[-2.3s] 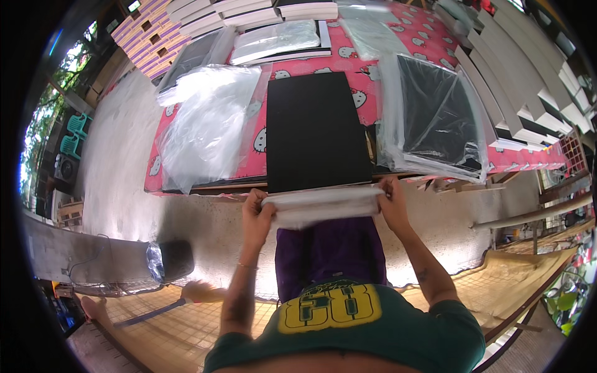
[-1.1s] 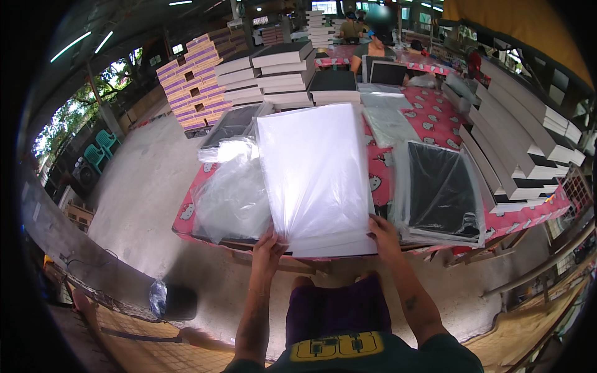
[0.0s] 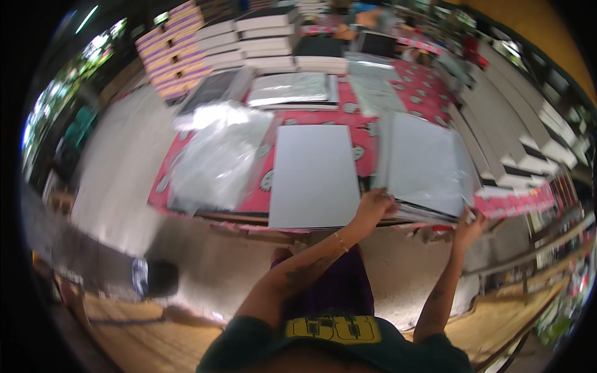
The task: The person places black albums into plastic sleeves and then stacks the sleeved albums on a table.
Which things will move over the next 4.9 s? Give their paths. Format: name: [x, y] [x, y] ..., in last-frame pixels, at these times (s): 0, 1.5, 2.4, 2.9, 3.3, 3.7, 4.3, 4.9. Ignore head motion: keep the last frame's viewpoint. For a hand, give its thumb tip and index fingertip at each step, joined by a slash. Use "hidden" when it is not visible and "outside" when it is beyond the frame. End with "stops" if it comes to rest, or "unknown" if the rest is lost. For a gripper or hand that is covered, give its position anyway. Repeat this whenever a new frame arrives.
clear plastic sleeve: hidden [297, 195] [296, 191] [317, 196] [329, 241] [304, 230] [322, 230] [323, 184]
left hand: [390, 198]/[390, 196] [266, 161]/[256, 147] [297, 199]/[296, 196] [279, 193]/[278, 182] [306, 237]/[302, 236] [246, 209]/[259, 209] [266, 238]/[267, 223] [197, 183]/[207, 161]
right hand: [469, 207]/[477, 208] [337, 182]/[325, 184] [328, 202]/[325, 198] [369, 187]/[371, 181] [407, 191]/[397, 210] [376, 225]/[369, 234] [367, 233]/[367, 217] [426, 169]/[405, 146]

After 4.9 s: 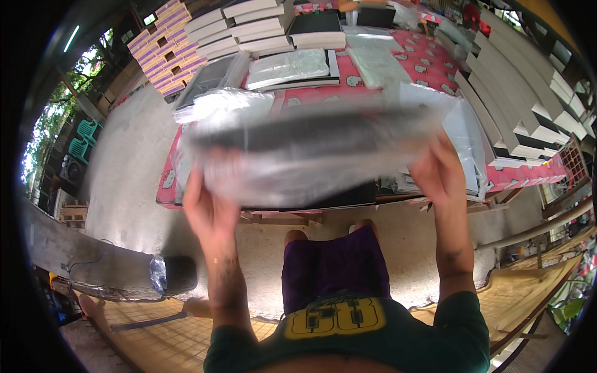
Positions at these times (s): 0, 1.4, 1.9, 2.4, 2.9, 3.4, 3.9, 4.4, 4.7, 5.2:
black and white album board: [317, 145] [277, 73] [417, 98] [433, 132] [445, 131] stops
clear plastic sleeve: [317, 159] [282, 78] [416, 101] [433, 134] [445, 131] stops
clear plastic sleeve: hidden hidden hidden hidden [215, 156] [285, 163] [376, 169] [339, 164] [338, 167] [338, 180]
clear plastic sleeve: hidden hidden hidden hidden hidden [249, 179] [159, 151] [217, 147] stops
left hand: [198, 173]/[207, 150] [237, 130]/[235, 125] [380, 139]/[379, 134] [395, 169]/[396, 162] [224, 157]/[222, 157] [284, 169]/[284, 170] [209, 153]/[205, 151] [318, 171]/[315, 173] [317, 166]/[314, 168] [300, 182]/[303, 179]
right hand: [438, 139]/[414, 115] [396, 154]/[383, 139] [450, 144]/[463, 143] [428, 159]/[439, 147] [366, 159]/[362, 148] [316, 166]/[311, 162] [400, 147]/[400, 135] [336, 175]/[337, 161] [344, 168]/[336, 166] [354, 183]/[351, 161]

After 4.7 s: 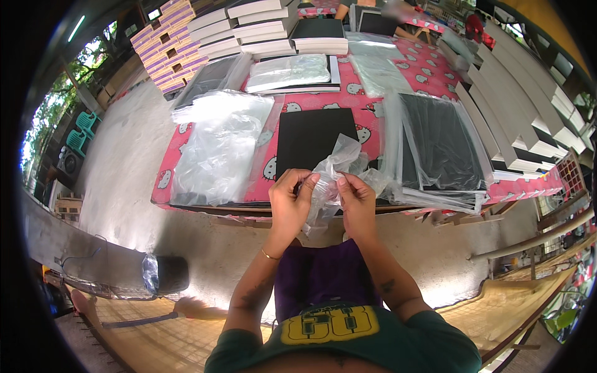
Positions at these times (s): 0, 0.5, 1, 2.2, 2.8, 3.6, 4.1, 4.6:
black and white album board: [312, 149] [312, 149] [312, 149] [312, 149] [321, 165] [302, 129] [302, 120] [396, 99]
clear plastic sleeve: [336, 177] [336, 191] [336, 153] [323, 232] [326, 231] [302, 132] [302, 124] [393, 102]
left hand: [315, 176]/[312, 177] [296, 190]/[300, 188] [270, 200]/[260, 187] [253, 213]/[270, 205] [277, 231]/[273, 216] [256, 178]/[258, 170] [272, 175]/[270, 171] [340, 150]/[341, 147]
right hand: [342, 179]/[333, 176] [351, 194]/[348, 172] [385, 192]/[399, 190] [392, 244]/[380, 241] [377, 223]/[379, 207] [362, 157]/[358, 153] [349, 167]/[349, 160] [439, 153]/[434, 150]

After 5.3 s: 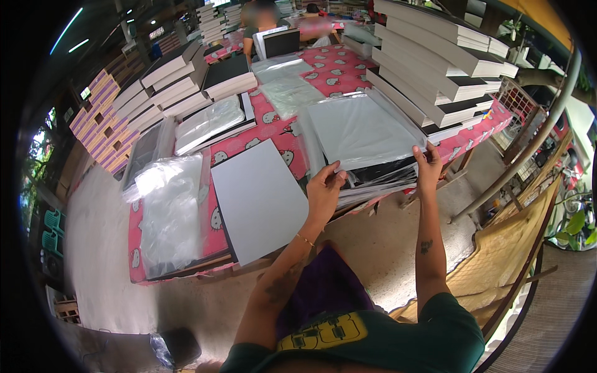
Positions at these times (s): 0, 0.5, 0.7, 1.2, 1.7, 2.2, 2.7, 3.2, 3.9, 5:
black and white album board: [364, 131] [364, 140] [353, 140] stops
clear plastic sleeve: [364, 131] [364, 140] [353, 140] stops
clear plastic sleeve: [173, 216] [173, 216] [173, 216] [173, 216] [166, 217] [161, 219] [257, 209] [254, 199] [254, 231] [260, 232]
left hand: [344, 174]/[337, 162] [354, 184]/[333, 163] [354, 188]/[328, 170] [202, 221]/[184, 211] [174, 228]/[173, 232] [181, 232]/[181, 234] [248, 226]/[247, 230] [230, 203]/[233, 213] [222, 223]/[224, 224] [215, 240]/[202, 236]
right hand: [416, 146]/[421, 145] [424, 145]/[431, 143] [402, 157]/[410, 151] [420, 136]/[439, 118] [438, 141]/[450, 98] [488, 151]/[482, 118] [273, 225]/[272, 214] [288, 206]/[285, 197] [284, 227]/[278, 215] [326, 217]/[344, 210]

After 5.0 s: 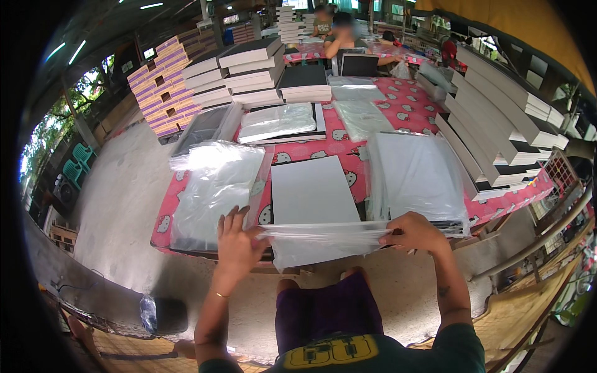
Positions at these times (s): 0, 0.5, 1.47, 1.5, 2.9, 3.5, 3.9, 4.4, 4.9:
black and white album board: [314, 203] [314, 203] [314, 203] [314, 203] [296, 159] [298, 161] [398, 155] [415, 181] [415, 181]
clear plastic sleeve: [322, 242] [316, 263] [309, 275] [310, 274] [298, 168] [298, 163] [398, 157] [415, 181] [415, 181]
clear plastic sleeve: hidden hidden hidden hidden hidden hidden hidden [268, 207] [225, 204]
left hand: [269, 237]/[256, 228] [247, 229]/[265, 231] [249, 278]/[258, 260] [248, 276]/[254, 258] [244, 216]/[246, 209] [267, 209]/[264, 199] [357, 198]/[360, 189] [348, 218]/[341, 204] [224, 215]/[221, 212]
right hand: [382, 245]/[397, 243] [362, 256]/[354, 261] [377, 270]/[370, 266] [374, 272]/[367, 267] [359, 187]/[356, 185] [339, 204]/[346, 194] [443, 189]/[444, 186] [490, 316]/[408, 354] [402, 263]/[343, 247]

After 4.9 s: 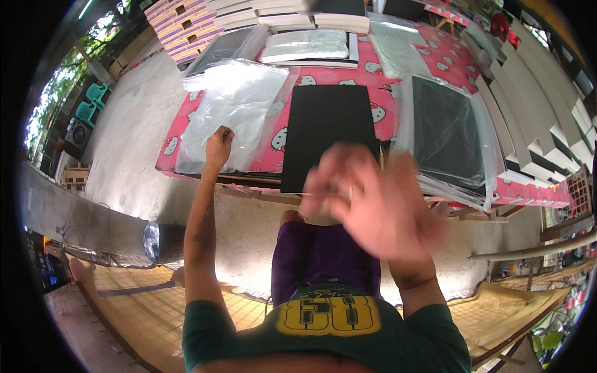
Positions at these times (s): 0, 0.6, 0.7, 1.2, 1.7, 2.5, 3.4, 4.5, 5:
black and white album board: [330, 135] [330, 135] [330, 135] [330, 135] [330, 135] [330, 135] [330, 135] [334, 154] [330, 152]
clear plastic sleeve: [233, 121] [255, 156] [293, 162] [109, 150] hidden hidden [322, 204] [313, 210] [210, 277]
clear plastic sleeve: hidden [267, 162] [278, 157] [224, 130] stops
left hand: [233, 137]/[231, 133] [287, 149]/[278, 149] [254, 144]/[250, 147] [285, 127]/[279, 119] [289, 137]/[290, 141] [278, 163]/[256, 141] [259, 178]/[267, 177] [266, 205]/[265, 194] [257, 140]/[263, 130]
right hand: [444, 222]/[374, 182] [330, 157]/[326, 148] [368, 157]/[362, 149] [362, 155]/[361, 144] [377, 171]/[362, 154] [394, 179]/[406, 176] [392, 237]/[373, 224] [402, 205]/[405, 198] [404, 148]/[400, 138]

